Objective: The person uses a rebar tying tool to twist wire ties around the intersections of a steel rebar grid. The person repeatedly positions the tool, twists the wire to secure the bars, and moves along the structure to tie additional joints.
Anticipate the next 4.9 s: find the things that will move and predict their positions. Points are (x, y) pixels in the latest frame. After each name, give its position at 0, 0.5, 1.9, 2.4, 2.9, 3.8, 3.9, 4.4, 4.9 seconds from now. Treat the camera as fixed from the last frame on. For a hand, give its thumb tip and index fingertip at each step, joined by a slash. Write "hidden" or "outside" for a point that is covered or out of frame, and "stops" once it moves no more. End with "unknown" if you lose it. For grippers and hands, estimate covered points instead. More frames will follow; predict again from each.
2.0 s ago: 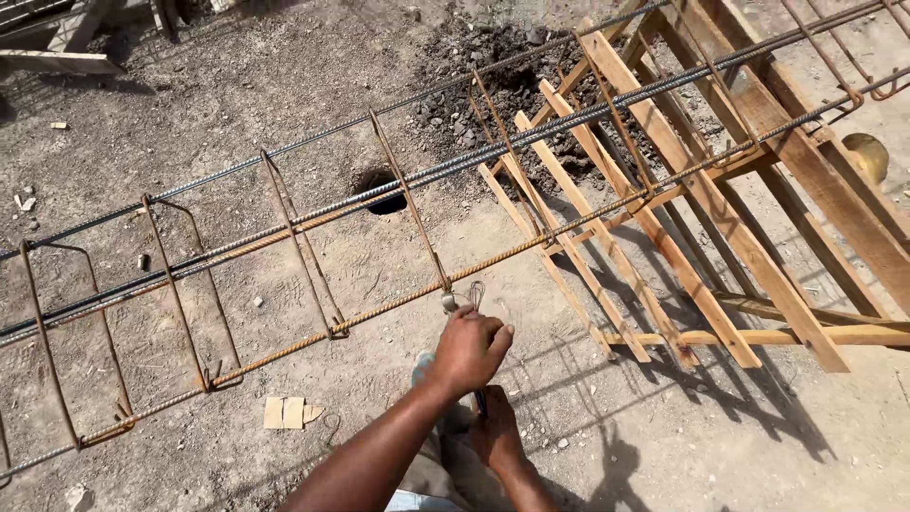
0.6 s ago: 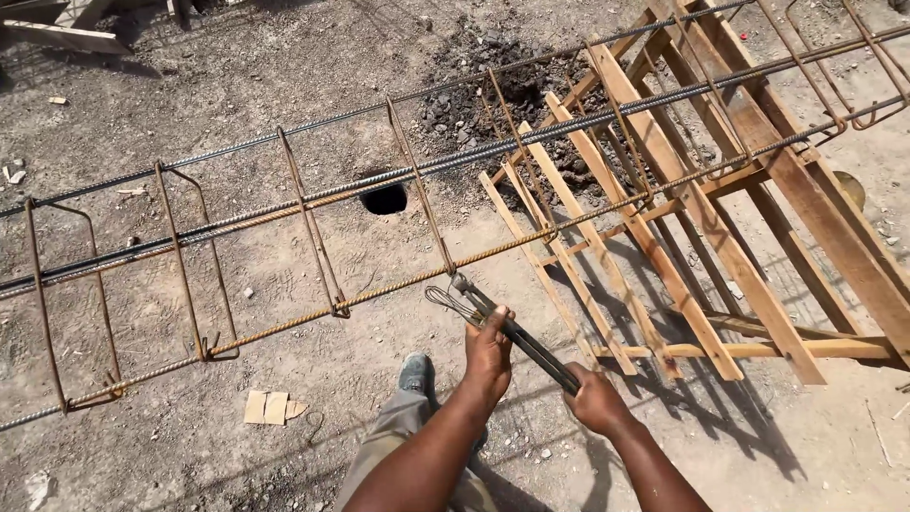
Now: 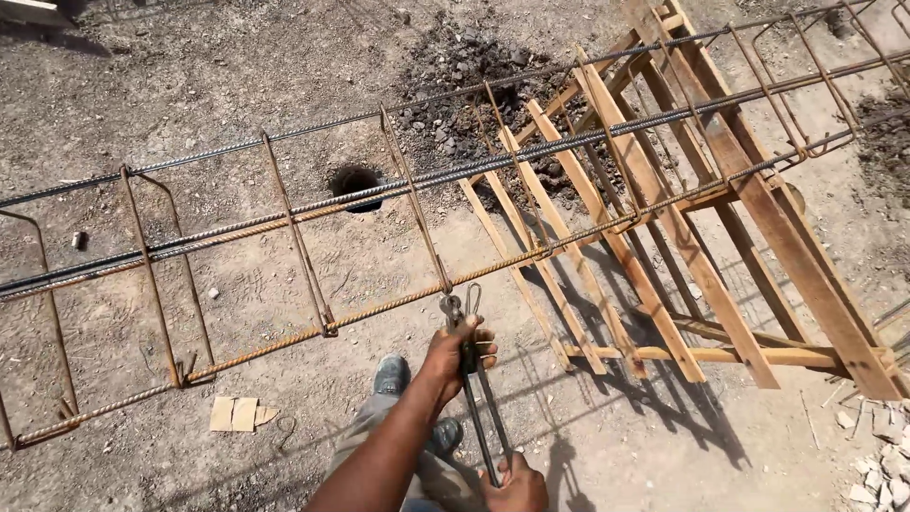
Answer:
long-handled steel tying pincers: (475, 387) (500, 376) (688, 157) stops
folded bundle of thin tie wire: (471, 309) (446, 325) (639, 234) (645, 251) (605, 266) (661, 304) (631, 329) (571, 314) (536, 270)
left hand: (476, 318)/(479, 322) (467, 339)/(459, 333) (658, 234)/(646, 238) (663, 260)/(657, 260) (632, 286)/(605, 298) (556, 243)/(541, 243) (537, 244)/(515, 241) (542, 246)/(533, 241) (544, 246)/(522, 216)
right hand: (483, 471)/(502, 477) (547, 471)/(528, 447) (671, 238)/(641, 227) (666, 254)/(668, 255) (622, 277)/(631, 285) (652, 260)/(639, 263) (611, 295)/(601, 292) (556, 293)/(547, 288) (519, 278)/(518, 280)

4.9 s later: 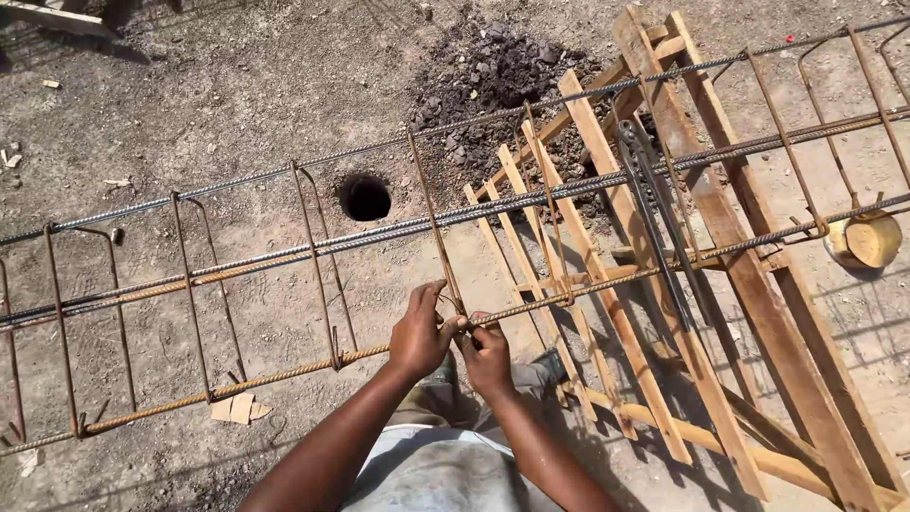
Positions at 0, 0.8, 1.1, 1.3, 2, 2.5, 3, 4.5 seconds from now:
long-handled steel tying pincers: (660, 220) (660, 220) (660, 220) (660, 220) (660, 220) (660, 220) (660, 220) (518, 439)
folded bundle of thin tie wire: (469, 338) (472, 341) (473, 342) (468, 340) (462, 325) (470, 351) (524, 404) (440, 378)
left hand: (463, 323)/(445, 284) (463, 370)/(487, 348) (447, 337)/(452, 330) (450, 339)/(449, 333) (458, 319)/(439, 312) (465, 344)/(461, 370) (485, 353)/(490, 366) (474, 309)/(448, 269)
right hand: (462, 338)/(461, 339) (470, 341)/(462, 344) (464, 342)/(466, 339) (463, 336)/(464, 332) (456, 337)/(472, 348) (471, 359)/(476, 351) (494, 366)/(486, 351) (532, 500)/(540, 466)

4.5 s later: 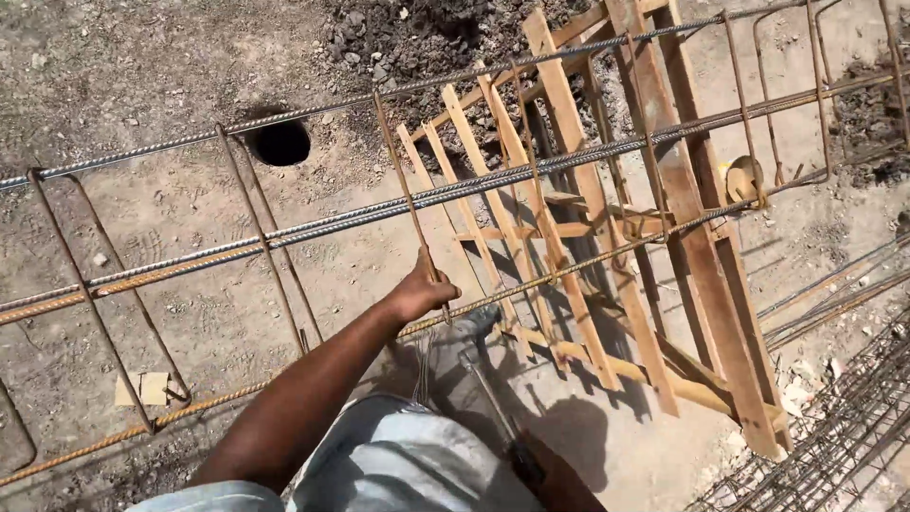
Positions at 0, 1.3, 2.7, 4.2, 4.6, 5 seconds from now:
long-handled steel tying pincers: (498, 410) (478, 403) (458, 396) (489, 433) (494, 460) (583, 461)
folded bundle of thin tie wire: (424, 367) hidden (473, 347) (460, 381) (476, 424) (480, 392)
left hand: (457, 293)/(417, 245) (456, 289)/(416, 245) (465, 400)/(430, 368) (420, 355)/(451, 357) (473, 457)/(508, 417) (493, 401)/(486, 405)
right hand: (513, 461)/(515, 428) (487, 500)/(515, 443) (437, 445)/(444, 428) outside/(547, 481) outside/(465, 508) outside/(542, 500)

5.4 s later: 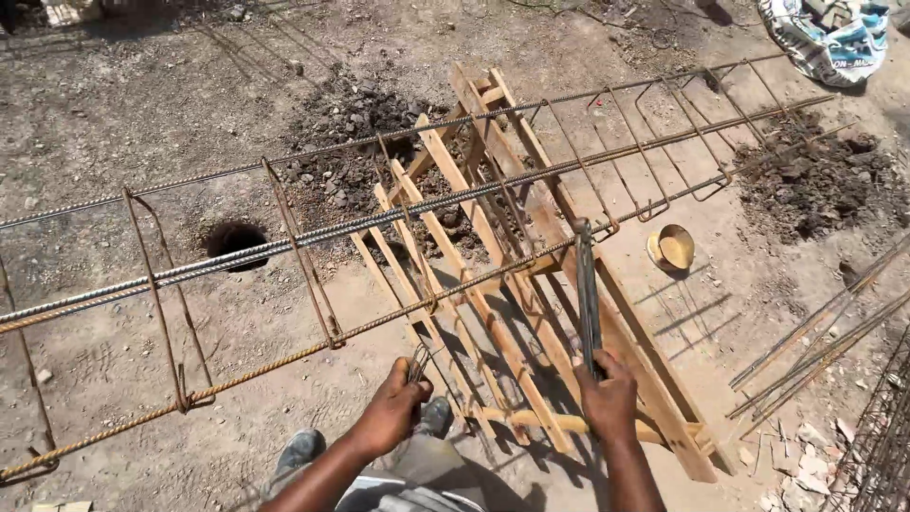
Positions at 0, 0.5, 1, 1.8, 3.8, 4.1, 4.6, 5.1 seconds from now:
long-handled steel tying pincers: (587, 299) (568, 222) stops
folded bundle of thin tie wire: (417, 367) (491, 333) (503, 332) (434, 268) hidden (525, 340) (497, 369) (479, 368)
left hand: (422, 387)/(417, 356) (494, 346)/(499, 349) (514, 353)/(497, 365) (420, 261)/(416, 285) (462, 301)/(451, 303) (542, 347)/(541, 328) (423, 294)/(415, 308) (439, 293)/(432, 288)
right hand: (579, 364)/(585, 354) (521, 315)/(500, 291) (519, 312)/(549, 321) (480, 304)/(472, 329) (545, 311)/(566, 272) (539, 316)/(529, 305) (529, 333)/(497, 333) (484, 363)/(470, 355)

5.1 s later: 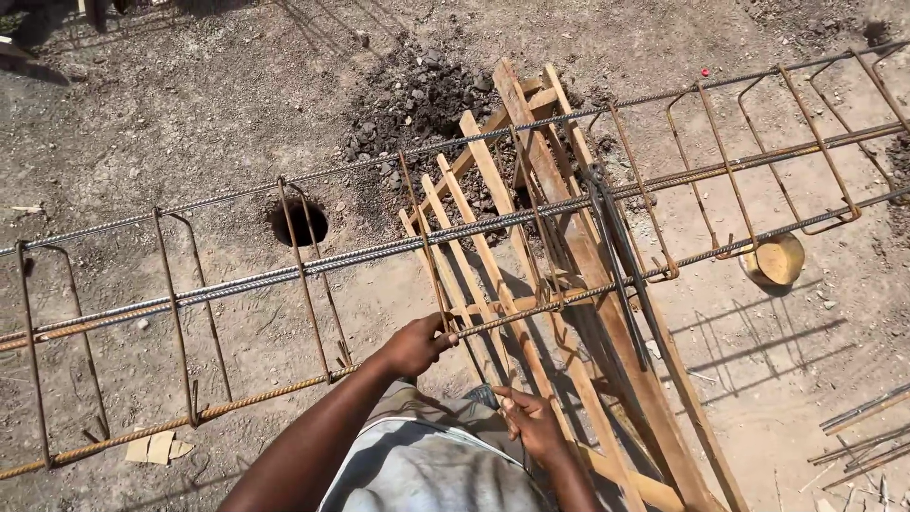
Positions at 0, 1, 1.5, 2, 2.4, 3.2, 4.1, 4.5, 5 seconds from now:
long-handled steel tying pincers: (621, 267) (621, 267) (621, 267) (621, 267) (621, 267) (621, 267) (621, 267) (621, 267) (593, 329)
folded bundle of thin tie wire: (500, 405) (462, 350) (457, 351) (451, 351) (451, 348) hidden (434, 358) (443, 382) (436, 380)
left hand: (457, 334)/(454, 321) (452, 330)/(454, 330) (476, 368)/(483, 363) (444, 372)/(449, 334) (437, 358)/(435, 349) (466, 373)/(447, 360) (417, 399)/(451, 364) (477, 395)/(479, 378) (451, 301)/(423, 281)
right hand: (505, 403)/(493, 388) (455, 348)/(457, 353) (466, 357)/(466, 349) (462, 348)/(464, 352) (450, 351)/(461, 344) (457, 358)/(459, 358) (429, 389)/(418, 376) (547, 305)/(568, 265) (580, 356)/(579, 326)

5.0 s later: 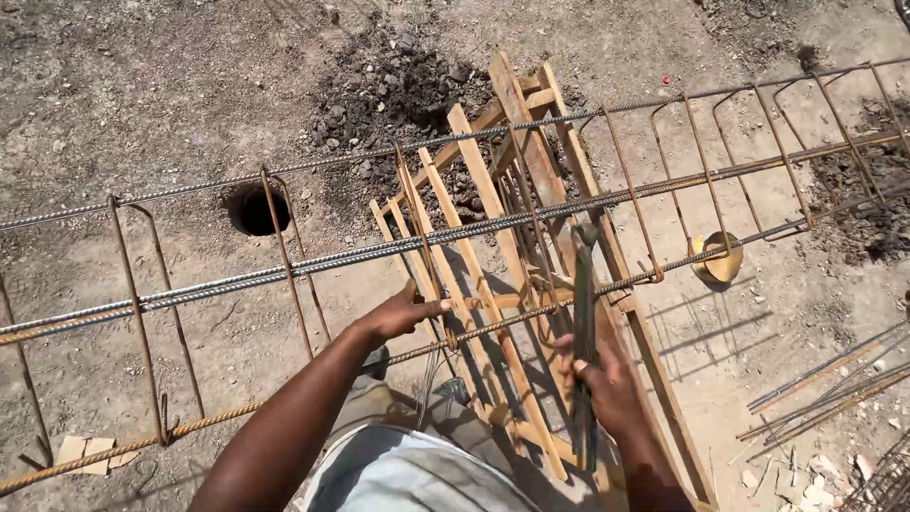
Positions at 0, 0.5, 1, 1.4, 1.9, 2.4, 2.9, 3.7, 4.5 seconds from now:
long-handled steel tying pincers: (584, 334) (477, 442) (482, 451) (479, 440) (479, 443) (479, 447) (491, 409) (487, 423) (487, 431)
folded bundle of thin tie wire: (428, 387) (428, 387) (428, 387) (428, 387) (428, 387) (449, 382) (501, 385) (489, 389) (460, 372)
left hand: (443, 306)/(408, 283) (458, 322)/(426, 288) (462, 325)/(427, 286) (461, 328)/(425, 287) (461, 326)/(431, 292) (460, 323)/(426, 286) (460, 314)/(427, 286) (510, 411)/(509, 430) (490, 407)/(493, 411)
right hand: (572, 361)/(569, 330) outside/(469, 468) outside/(480, 473) (479, 503)/(477, 468) unknown

